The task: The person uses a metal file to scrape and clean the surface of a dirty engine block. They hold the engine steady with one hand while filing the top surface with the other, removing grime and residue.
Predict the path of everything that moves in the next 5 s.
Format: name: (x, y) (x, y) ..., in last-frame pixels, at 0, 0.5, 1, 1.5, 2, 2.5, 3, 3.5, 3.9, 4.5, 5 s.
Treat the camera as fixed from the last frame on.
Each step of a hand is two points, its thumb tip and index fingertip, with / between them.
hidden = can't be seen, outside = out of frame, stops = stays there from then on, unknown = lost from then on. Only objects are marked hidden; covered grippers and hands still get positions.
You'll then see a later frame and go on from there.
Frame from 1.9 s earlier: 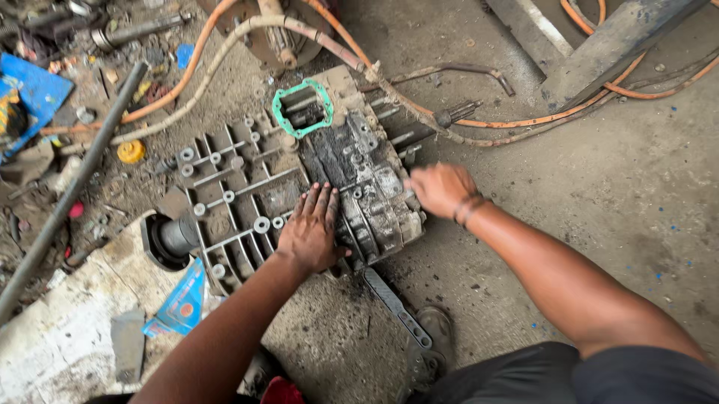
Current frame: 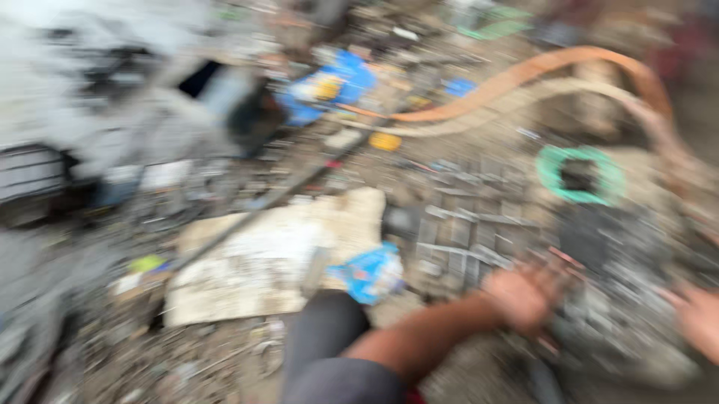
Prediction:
small metal file: hidden hidden (507, 240) (470, 205) (475, 197) (477, 201) (475, 180) (467, 174) (468, 170) stops
right hand: (625, 285)/(632, 285) (710, 369)/(717, 373) (518, 245)/(524, 242) (474, 204)/(489, 211) (487, 197)/(505, 204) (483, 202)/(493, 212) (486, 178)/(495, 185) (479, 178)/(486, 188) (480, 176)/(485, 183) stops

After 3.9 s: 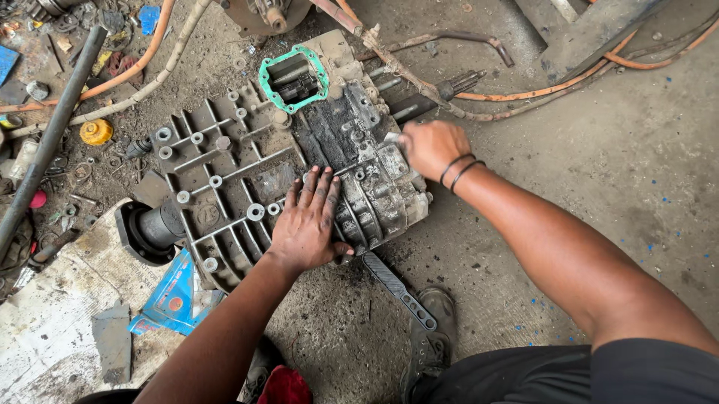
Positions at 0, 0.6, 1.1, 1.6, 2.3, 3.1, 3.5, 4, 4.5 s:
small metal file: (394, 138) (399, 141) (399, 135) (403, 131) (404, 132) (396, 134) (398, 122) hidden hidden
right hand: (406, 141)/(414, 148) (404, 136)/(410, 144) (408, 139)/(412, 147) (414, 138)/(417, 148) (412, 134)/(419, 141) (403, 135)/(408, 139) (409, 131)/(411, 128) (412, 146)/(410, 148) (408, 140)/(407, 136)

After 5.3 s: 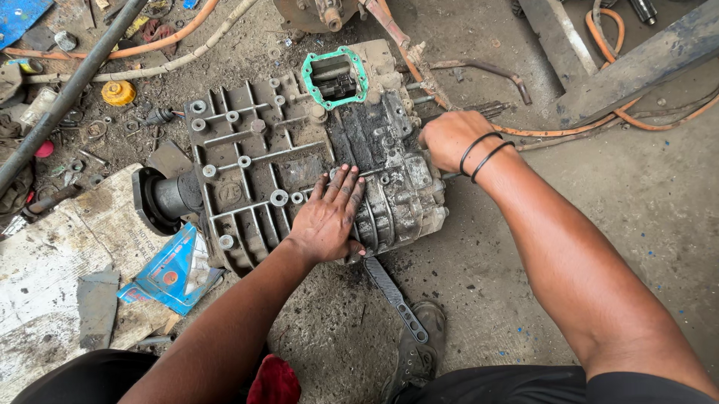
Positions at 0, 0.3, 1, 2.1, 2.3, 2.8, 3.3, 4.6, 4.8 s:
small metal file: hidden (419, 144) (411, 157) (429, 135) (429, 129) (414, 121) (415, 142) (413, 145) (433, 130)
left hand: (365, 251)/(359, 177) (365, 251)/(360, 177) (367, 252)/(359, 178) (369, 249)/(361, 177) (375, 244)/(360, 174) (368, 182)/(334, 146) (369, 188)/(346, 156) stops
right hand: (444, 151)/(423, 149) (444, 151)/(425, 145) (426, 165)/(422, 162) (442, 134)/(444, 133) (440, 123)/(445, 124) (424, 112)/(431, 116) (422, 140)/(429, 143) (427, 141)/(434, 145) (443, 134)/(448, 137)

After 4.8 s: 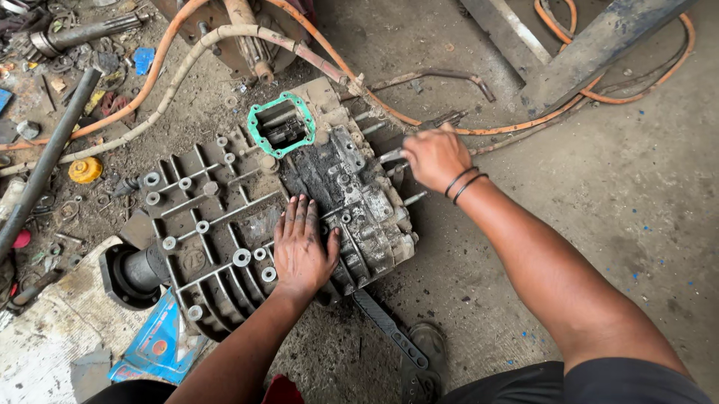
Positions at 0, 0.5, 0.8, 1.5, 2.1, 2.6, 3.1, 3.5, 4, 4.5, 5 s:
small metal file: (392, 156) (383, 168) (384, 158) (385, 169) (380, 167) (390, 158) (382, 160) (396, 151) (383, 161) (385, 165) (379, 179)
right hand: (402, 158)/(409, 160) (388, 166)/(394, 165) (393, 155)/(401, 158) (394, 162)/(403, 163) (392, 163)/(398, 162) (396, 153)/(405, 156) (395, 159)/(400, 161) (407, 155)/(407, 154) (394, 157)/(398, 157) (387, 164)/(399, 167) (391, 170)/(398, 172)

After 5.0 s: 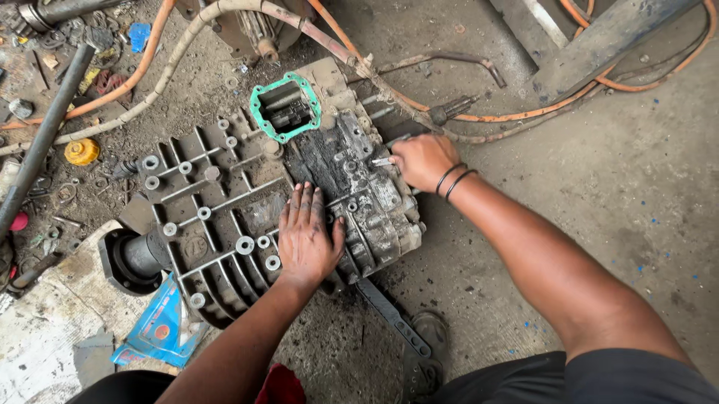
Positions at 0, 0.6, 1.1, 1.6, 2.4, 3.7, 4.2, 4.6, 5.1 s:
small metal file: (384, 162) (395, 141) (394, 139) (394, 142) (397, 148) (387, 151) (387, 153) (391, 152) (384, 147)
right hand: (397, 153)/(404, 155) (405, 139)/(414, 140) (403, 137)/(411, 139) (404, 139)/(412, 143) (413, 152)/(404, 149) (394, 149)/(398, 154) stops

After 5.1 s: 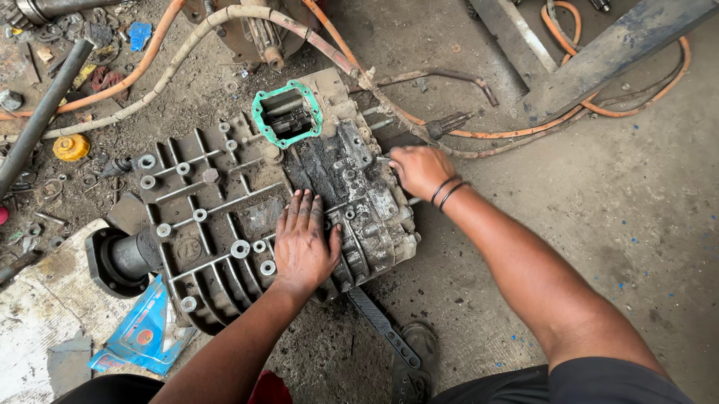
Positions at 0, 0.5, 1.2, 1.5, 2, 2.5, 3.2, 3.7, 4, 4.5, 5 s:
right hand: (396, 161)/(400, 162) (396, 168)/(397, 169) (395, 167)/(399, 168) (400, 167)/(398, 163) (399, 164)/(395, 164) (395, 164)/(393, 163) (409, 152)/(407, 149) (398, 168)/(395, 166) (385, 167)/(388, 169) (404, 173)/(389, 174) (391, 173)/(392, 177)

